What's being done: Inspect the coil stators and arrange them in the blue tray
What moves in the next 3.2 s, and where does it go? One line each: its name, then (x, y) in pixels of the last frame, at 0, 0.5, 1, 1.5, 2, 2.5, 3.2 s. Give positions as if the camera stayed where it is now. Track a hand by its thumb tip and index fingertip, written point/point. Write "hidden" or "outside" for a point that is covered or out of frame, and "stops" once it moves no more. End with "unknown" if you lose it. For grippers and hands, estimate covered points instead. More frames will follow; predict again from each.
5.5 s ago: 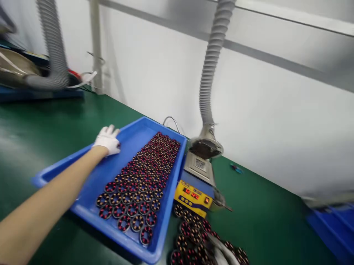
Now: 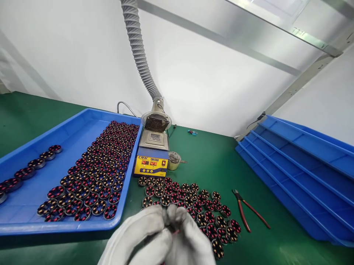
coil stator with red windings: (173, 230) (148, 244) (151, 243) (158, 230) (158, 224) (159, 225) (162, 225)
right hand: (189, 215)/(183, 219) (153, 253)/(162, 238) (185, 218)/(179, 208) (168, 224)/(161, 217) (165, 220)/(153, 211) (164, 224)/(154, 212) (168, 217)/(161, 213)

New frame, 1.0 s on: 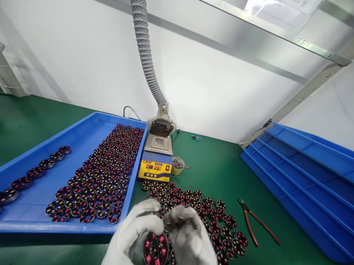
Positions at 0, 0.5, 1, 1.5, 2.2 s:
coil stator with red windings: (156, 249) (163, 236) (164, 230) (164, 231) (168, 232)
left hand: (167, 246)/(161, 219) (168, 253)/(171, 223) (164, 237)/(171, 217) (147, 210)/(153, 205) (168, 252)/(171, 217)
right hand: (191, 225)/(185, 214) (174, 230)/(166, 223) (171, 226)/(158, 217) (170, 231)/(159, 217) (173, 224)/(166, 219)

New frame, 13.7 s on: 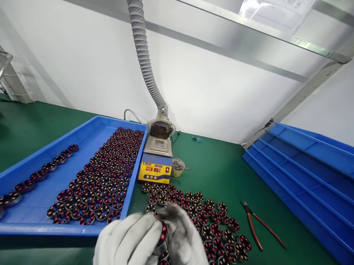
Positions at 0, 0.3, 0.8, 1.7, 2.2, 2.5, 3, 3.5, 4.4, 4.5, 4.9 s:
coil stator with red windings: (161, 237) (163, 224) (161, 229) (161, 222) (164, 225) (161, 224) (161, 222) (160, 223) (156, 225) (153, 229) (159, 226)
left hand: (153, 245)/(156, 225) (163, 241)/(167, 225) (164, 241)/(165, 219) (158, 227)/(160, 225) (162, 241)/(164, 215) (161, 241)/(163, 213) (154, 234)/(159, 211) (153, 227)/(156, 213) (135, 221)/(148, 215) (128, 214)/(141, 209) (141, 228)/(147, 219)
right hand: (182, 229)/(175, 209) (162, 228)/(155, 210) (162, 218)/(155, 208) (158, 222)/(151, 209) (169, 214)/(157, 207) (168, 216)/(156, 210) (166, 215)/(157, 214) (166, 219)/(153, 215) (160, 221)/(151, 213) (159, 226)/(150, 213) (162, 226)/(154, 210)

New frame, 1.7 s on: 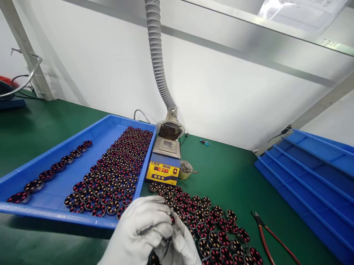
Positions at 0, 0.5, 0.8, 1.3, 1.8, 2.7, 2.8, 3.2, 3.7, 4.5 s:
coil stator with red windings: (171, 222) (173, 225) (170, 224) (171, 222) (170, 223) (165, 225) (163, 228) (169, 226) (168, 229) (165, 235)
left hand: (169, 226)/(170, 225) (172, 241)/(175, 216) (173, 241)/(175, 214) (163, 233)/(169, 211) (163, 226)/(166, 213) (146, 218)/(158, 214) (140, 211)/(152, 207) (150, 226)/(157, 218) (147, 224)/(151, 235) (159, 241)/(158, 212)
right hand: (168, 222)/(160, 208) (178, 216)/(166, 207) (176, 217)/(165, 210) (175, 216)/(166, 214) (175, 220)/(162, 215) (169, 221)/(160, 212) (169, 226)/(159, 212) (171, 226)/(163, 209) (171, 235)/(165, 212) (174, 228)/(166, 215)

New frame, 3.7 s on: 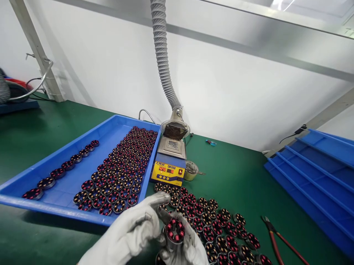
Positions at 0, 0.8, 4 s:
coil stator with red windings: (175, 233) (172, 239) (178, 244)
left hand: (155, 227)/(158, 238) (167, 245)/(164, 214) (166, 223)/(164, 205)
right hand: (178, 239)/(171, 215) (182, 232)/(173, 218) (172, 244)/(179, 249)

